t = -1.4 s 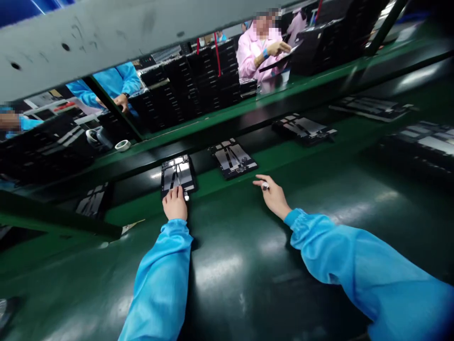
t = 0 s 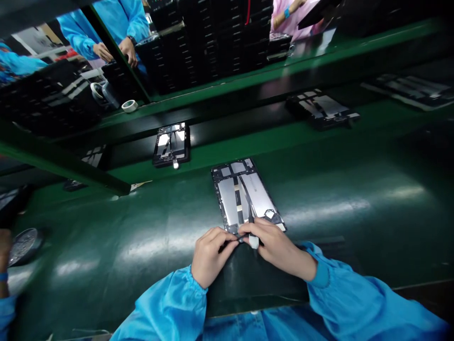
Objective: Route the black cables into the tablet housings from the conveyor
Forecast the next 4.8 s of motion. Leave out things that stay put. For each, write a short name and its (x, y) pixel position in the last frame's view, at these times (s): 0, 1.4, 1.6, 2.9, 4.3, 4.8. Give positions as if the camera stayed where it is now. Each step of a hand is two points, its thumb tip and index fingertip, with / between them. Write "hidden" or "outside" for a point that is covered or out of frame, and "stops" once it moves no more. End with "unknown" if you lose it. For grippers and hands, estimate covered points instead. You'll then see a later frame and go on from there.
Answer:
black tweezers with white band: (253, 242) (252, 244) (253, 243) (270, 247) (274, 253) (289, 246)
left hand: (237, 242)/(238, 241) (229, 252)/(238, 245) (226, 251)/(239, 244) (227, 251)/(240, 241) (228, 252)/(238, 246) (244, 279)/(256, 273)
right hand: (253, 237)/(238, 237) (259, 241)/(237, 234) (257, 241)/(238, 232) (256, 237)/(244, 229) (257, 253)/(248, 251) (269, 251)/(271, 255)

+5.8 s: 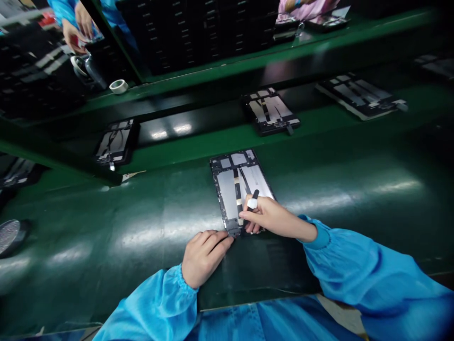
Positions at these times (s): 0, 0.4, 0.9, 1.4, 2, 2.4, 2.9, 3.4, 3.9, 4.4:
open tablet housing with black cables: (243, 191) (242, 192) (243, 191) (242, 191) (242, 191) (242, 190) (242, 189) (241, 190) (171, 138) (138, 140)
open tablet housing with black cables: (270, 111) (270, 111) (270, 111) (270, 111) (270, 111) (270, 111) (270, 111) (270, 111) (270, 111) (225, 113)
black tweezers with white band: (252, 205) (253, 203) (251, 205) (251, 205) (269, 210) (268, 209) (268, 209) (285, 187) (245, 199) (245, 245)
left hand: (226, 244)/(232, 238) (225, 246)/(236, 237) (227, 245)/(233, 237) (227, 245)/(233, 238) (224, 245)/(237, 237) (226, 243)/(238, 236) (225, 245)/(240, 235) (230, 246)/(238, 237) (181, 165)/(184, 157) (212, 132)/(206, 130)
right hand: (236, 217)/(243, 217) (238, 212)/(245, 213) (236, 217)/(243, 216) (237, 215)/(243, 216) (253, 213)/(258, 219) (252, 215)/(257, 220) (251, 214)/(256, 221) (271, 185)/(276, 192) (237, 198)/(225, 191) (250, 264)/(235, 264)

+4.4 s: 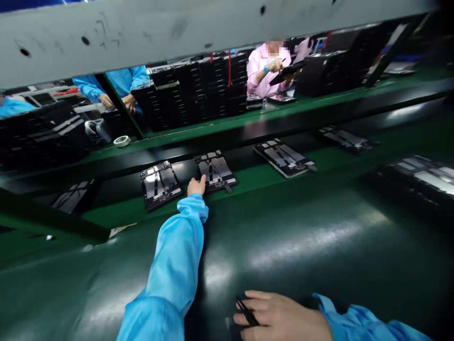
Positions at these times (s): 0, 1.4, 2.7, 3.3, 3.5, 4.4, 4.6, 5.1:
open tablet housing with black cables: (215, 171) (245, 257) (240, 245) stops
black tweezers with white band: (248, 314) (303, 273) (253, 293) (282, 301) (280, 305) (286, 304) (302, 311) (272, 321)
left hand: (205, 178)/(200, 176) (222, 294)/(221, 274) (226, 313)/(237, 296) (231, 313)/(240, 296) (231, 312)/(241, 297) (220, 335)/(229, 318) outside outside
right hand: outside (284, 277)/(278, 255) (248, 290)/(232, 280) (261, 297)/(252, 293) (260, 301)/(253, 301) (261, 306)/(257, 303) (280, 307)/(279, 312) (255, 333)/(263, 339)

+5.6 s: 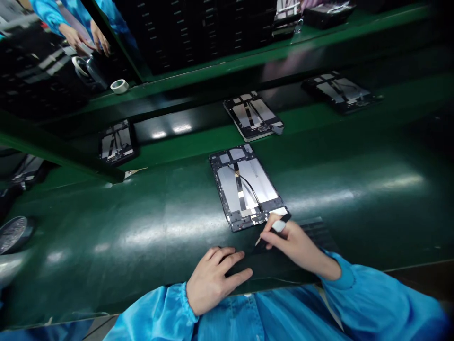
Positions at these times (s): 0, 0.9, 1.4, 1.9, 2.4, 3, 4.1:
open tablet housing with black cables: (248, 188) (242, 186) (241, 186) (241, 186) (241, 186) (241, 185) (170, 167)
black tweezers with white band: (277, 226) (254, 198) (253, 199) (273, 201) (272, 202) (271, 203) (262, 158)
left hand: (241, 273)/(252, 268) (230, 238)/(236, 231) (229, 238)/(240, 231) (228, 237)/(240, 230) (229, 237)/(240, 231) (234, 236)/(247, 225) (152, 183)/(148, 177)
right hand: (257, 230)/(263, 237) (238, 209)/(247, 209) (238, 208)/(246, 209) (257, 208)/(262, 212) (254, 209)/(261, 211) (254, 209)/(262, 212) (252, 153)/(246, 152)

